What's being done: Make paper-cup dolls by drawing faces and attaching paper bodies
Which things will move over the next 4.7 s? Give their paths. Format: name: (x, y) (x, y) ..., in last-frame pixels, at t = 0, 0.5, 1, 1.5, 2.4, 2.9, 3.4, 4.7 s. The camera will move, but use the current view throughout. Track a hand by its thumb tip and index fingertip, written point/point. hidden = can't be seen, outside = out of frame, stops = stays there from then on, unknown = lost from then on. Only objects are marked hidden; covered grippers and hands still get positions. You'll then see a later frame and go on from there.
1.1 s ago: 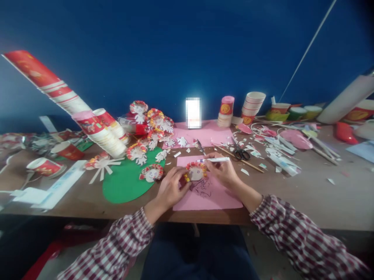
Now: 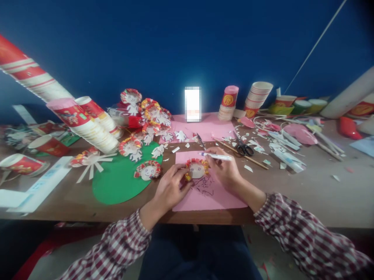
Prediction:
white marker with purple tip: (218, 156) (220, 152) (221, 149) (228, 146) (223, 151) (225, 152) (222, 156) (212, 164)
left hand: (190, 180)/(191, 170) (188, 180)/(190, 168) (190, 181)/(190, 170) (193, 186)/(196, 177) (194, 185)/(195, 181) (194, 185)/(195, 181) (194, 186)/(195, 181) (189, 181)/(191, 172)
right hand: (207, 157)/(205, 155) (213, 155)/(214, 142) (213, 156)/(215, 140) (219, 146)/(220, 138) (212, 154)/(212, 155) (214, 153)/(214, 154) (211, 158)/(211, 159) (203, 167)/(203, 168)

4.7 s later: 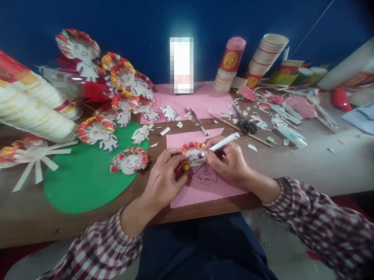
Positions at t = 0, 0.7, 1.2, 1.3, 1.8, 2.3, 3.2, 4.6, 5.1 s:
right hand: (206, 151)/(206, 153) (206, 144)/(207, 147) stops

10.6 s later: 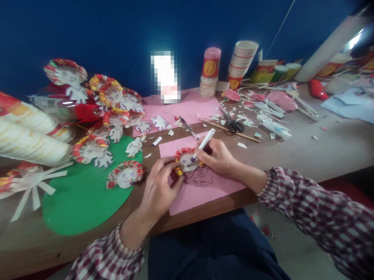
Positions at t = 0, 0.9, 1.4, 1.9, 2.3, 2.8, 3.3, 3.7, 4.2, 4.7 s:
white marker with purple tip: (203, 145) (205, 143) (206, 142) (211, 137) (207, 139) (208, 143) (207, 141) (207, 141) (208, 143) (206, 145)
right hand: (197, 151)/(197, 153) (199, 150)/(198, 152) (200, 149)/(200, 150) (202, 142)/(203, 144) (199, 143)/(200, 144) (200, 147)/(198, 148) (200, 146)/(200, 150) (198, 146)/(199, 149) (199, 147)/(200, 149) (197, 151)/(198, 152)

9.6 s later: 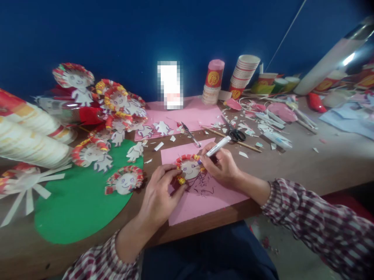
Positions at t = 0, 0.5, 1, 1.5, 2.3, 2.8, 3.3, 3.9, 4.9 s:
right hand: (201, 157)/(203, 158) (199, 158)/(201, 160) (198, 158)/(200, 160) (199, 158)/(201, 160) (201, 157)/(202, 159) (199, 158)/(201, 158) (201, 156)/(203, 158) (202, 155)/(204, 158) (196, 159)/(198, 163)

